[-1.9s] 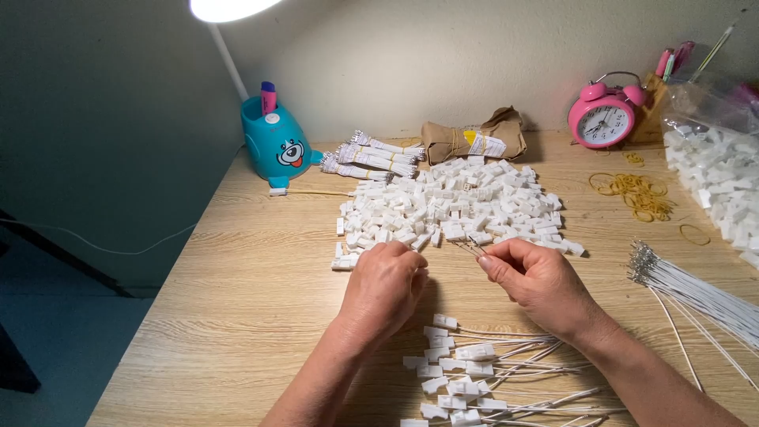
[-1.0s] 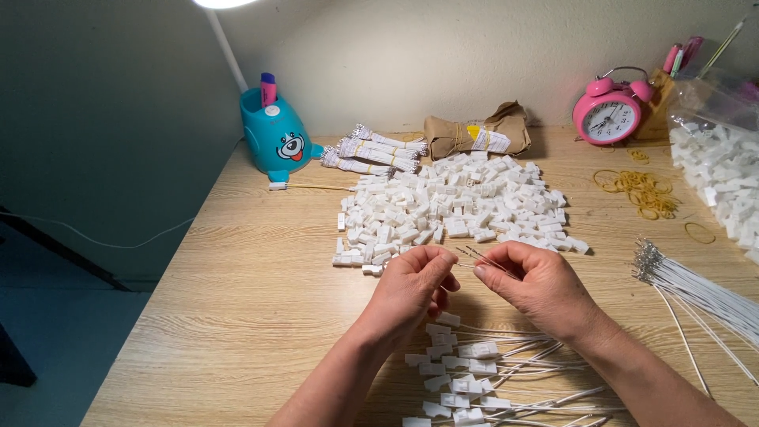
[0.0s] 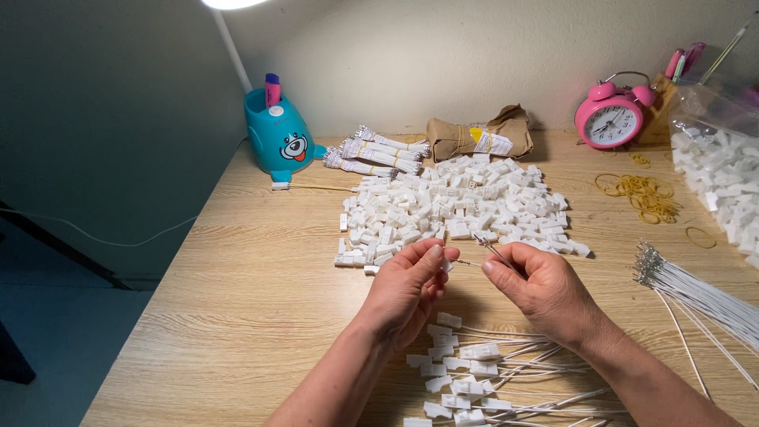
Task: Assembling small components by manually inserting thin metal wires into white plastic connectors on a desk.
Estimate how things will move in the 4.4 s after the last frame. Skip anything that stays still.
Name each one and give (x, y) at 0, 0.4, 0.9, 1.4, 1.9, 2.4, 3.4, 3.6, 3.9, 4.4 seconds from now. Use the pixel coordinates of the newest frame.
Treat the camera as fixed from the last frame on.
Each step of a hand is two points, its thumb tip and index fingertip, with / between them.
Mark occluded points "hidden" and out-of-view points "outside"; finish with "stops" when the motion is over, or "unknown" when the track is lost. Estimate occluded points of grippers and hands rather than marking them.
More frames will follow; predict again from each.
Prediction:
white plastic connector: (445, 264) (448, 260) (448, 257) (458, 265) (458, 269) (449, 276) (445, 317) stops
small bunch of metal-tipped white wires: (493, 251) (498, 250) (501, 250) (499, 256) (490, 259) (494, 253) (487, 242) (481, 252) (475, 260) (478, 261)
left hand: (438, 247)/(441, 242) (443, 253)/(439, 239) (449, 265)/(444, 238) (461, 274)/(458, 247) (468, 274)/(462, 253) (459, 285)/(461, 267) (413, 260)/(412, 265) (419, 262)/(415, 267) (443, 255)/(445, 236) (454, 260)/(458, 269)
right hand: (487, 265)/(484, 273) (491, 262)/(490, 273) (489, 267)/(493, 275) (489, 274)/(491, 278) (480, 275)/(481, 281) (486, 257)/(477, 269) (495, 249)/(490, 264) (489, 260)/(486, 271) (485, 266)/(480, 276) (479, 267)/(474, 265)

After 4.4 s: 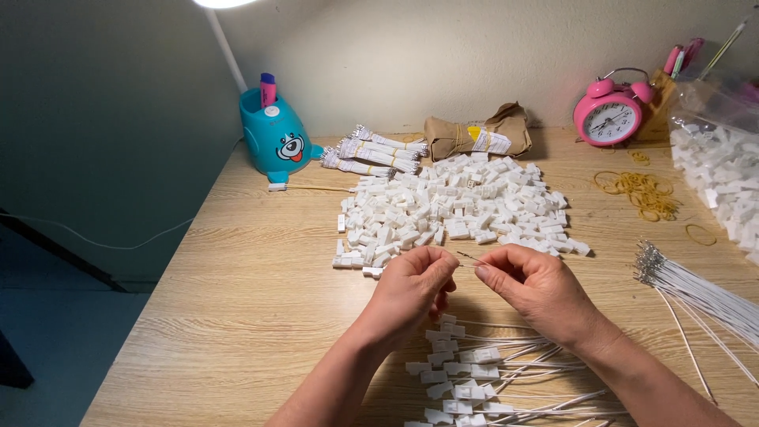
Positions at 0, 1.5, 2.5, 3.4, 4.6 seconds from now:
small bunch of metal-tipped white wires: (477, 261) (496, 254) (492, 256) (493, 256) (494, 246)
left hand: (453, 261)/(457, 269) (429, 252)/(448, 257) (434, 251)/(454, 260) (448, 256)/(457, 257) (452, 288)/(453, 284)
right hand: (478, 268)/(473, 265) (488, 267)/(488, 264) (486, 274)/(488, 271) (487, 267)/(486, 276) (497, 253)/(484, 258)

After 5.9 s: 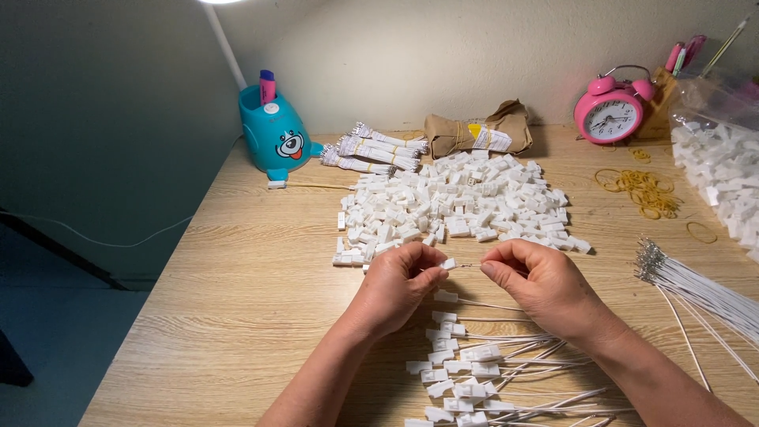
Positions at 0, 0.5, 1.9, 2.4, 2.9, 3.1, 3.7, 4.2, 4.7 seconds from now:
white plastic connector: (447, 264) (448, 265) (454, 267) (459, 269) (464, 274) (462, 275) (477, 343) (468, 346) (468, 346)
small bunch of metal-tipped white wires: hidden hidden hidden hidden hidden hidden hidden (661, 275) (693, 229)
left hand: (438, 274)/(441, 262) (442, 272)/(446, 263) (446, 274)/(448, 262) (450, 277)/(452, 265) (454, 273)/(456, 267) (451, 276)/(455, 268) (473, 335)/(466, 335) (445, 285)/(446, 292) (456, 281)/(460, 284)
right hand: (486, 266)/(483, 264) (490, 264)/(488, 261) (482, 269)/(483, 269) (480, 272)/(482, 275) (477, 272)/(477, 277) (478, 275)/(473, 277) (666, 304)/(681, 285) (668, 295)/(676, 308) (694, 245)/(691, 253)

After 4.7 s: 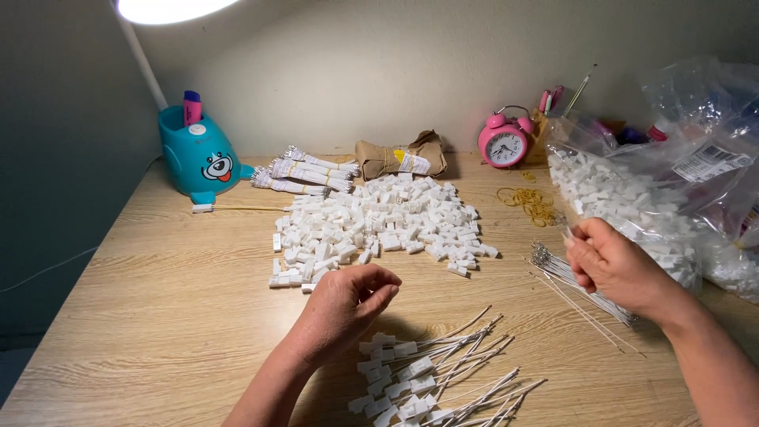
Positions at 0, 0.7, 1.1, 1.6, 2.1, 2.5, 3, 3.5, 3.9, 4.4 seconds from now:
small bunch of metal-tipped white wires: (569, 232) (548, 223) (410, 226) (406, 243) (399, 270) (401, 267) (422, 246) (421, 248) stops
left hand: (393, 290)/(397, 292) (369, 269)/(375, 259) (357, 270)/(356, 260) (358, 258)/(351, 264) (384, 264)/(385, 260) (387, 267)/(380, 258) (378, 267)/(386, 257) (381, 279)/(382, 260) stops
right hand: (571, 245)/(570, 251) (547, 236)/(532, 235) (417, 230)/(413, 243) (409, 255)/(411, 264) (402, 277)/(421, 298) (403, 277)/(417, 296) (415, 262)/(423, 276) (417, 263)/(433, 282) (416, 268)/(433, 286) (413, 268)/(431, 283)

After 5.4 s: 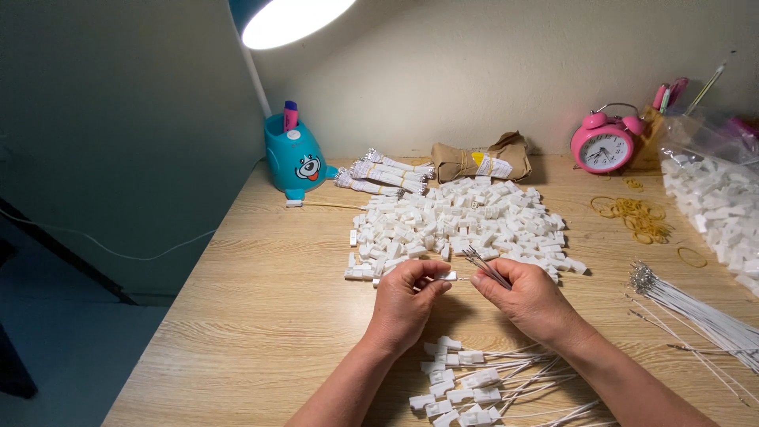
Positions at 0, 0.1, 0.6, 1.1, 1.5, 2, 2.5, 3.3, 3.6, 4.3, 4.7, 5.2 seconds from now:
white plastic connector: (447, 276) (447, 275) (447, 275) (450, 278) (452, 278) (451, 290) (445, 330) stops
white plastic connector: hidden hidden hidden hidden hidden hidden hidden (442, 243) (438, 253) (445, 273) stops
small bunch of metal-tipped white wires: (483, 264) (481, 264) (481, 263) (480, 263) (477, 264) (491, 254) (498, 233) (482, 242) (472, 255) (488, 255) stops
left hand: (448, 284)/(447, 269) (449, 283)/(449, 268) (450, 284)/(450, 271) (454, 287)/(453, 273) (454, 286)/(454, 274) (449, 296)/(452, 292) (424, 265)/(424, 262) (436, 258)/(438, 253) (446, 255)/(439, 255) (456, 284)/(450, 266) stops
right hand: (474, 277)/(484, 294) (474, 277)/(488, 293) (474, 274)/(493, 292) (477, 279)/(482, 292) (472, 278)/(484, 293) (483, 262)/(481, 274) (502, 243)/(496, 261) (489, 248)/(487, 258) (477, 268)/(479, 279) (484, 274)/(487, 275) (487, 279)/(486, 278) (485, 280)/(484, 278)

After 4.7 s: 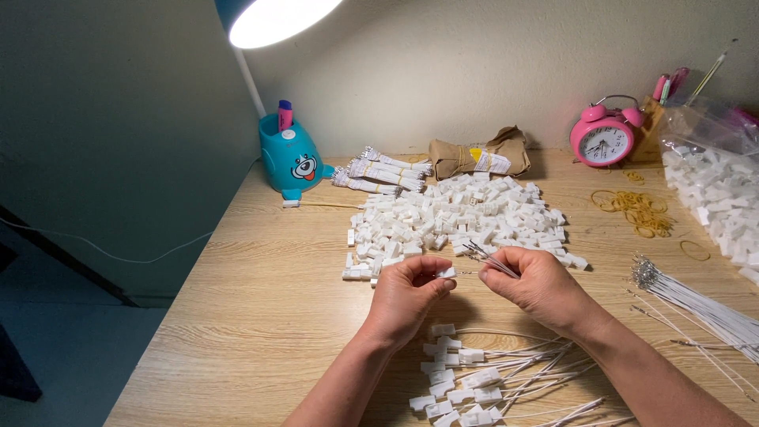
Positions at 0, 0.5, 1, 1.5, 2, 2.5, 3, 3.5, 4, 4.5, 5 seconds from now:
white plastic connector: (445, 273) (446, 273) (453, 279) (456, 284) (442, 324) stops
white plastic connector: hidden hidden hidden hidden hidden hidden hidden (438, 268) (443, 273) (429, 286) (446, 275)
small bunch of metal-tipped white wires: (486, 256) (484, 257) (475, 267) (470, 274) (494, 238) (487, 236) (476, 251) (475, 259) (470, 271) (480, 254) (471, 268)
left hand: (454, 284)/(450, 263) (452, 284)/(448, 263) (457, 287)/(457, 268) (458, 292)/(459, 279) (449, 317)/(448, 314) (412, 247)/(409, 248) (416, 244)/(416, 248) (437, 268)/(434, 255) (446, 266)/(450, 272) (427, 287)/(429, 255) (449, 266)/(450, 277)
right hand: (485, 277)/(485, 276) (483, 278)/(482, 276) (477, 286)/(475, 283) (471, 289)/(467, 290) (495, 245)/(487, 262) (493, 245)/(492, 267) (480, 260)/(482, 272) (475, 265)/(476, 281) (466, 280)/(468, 288) (475, 272)/(482, 279) (466, 279)/(464, 289)

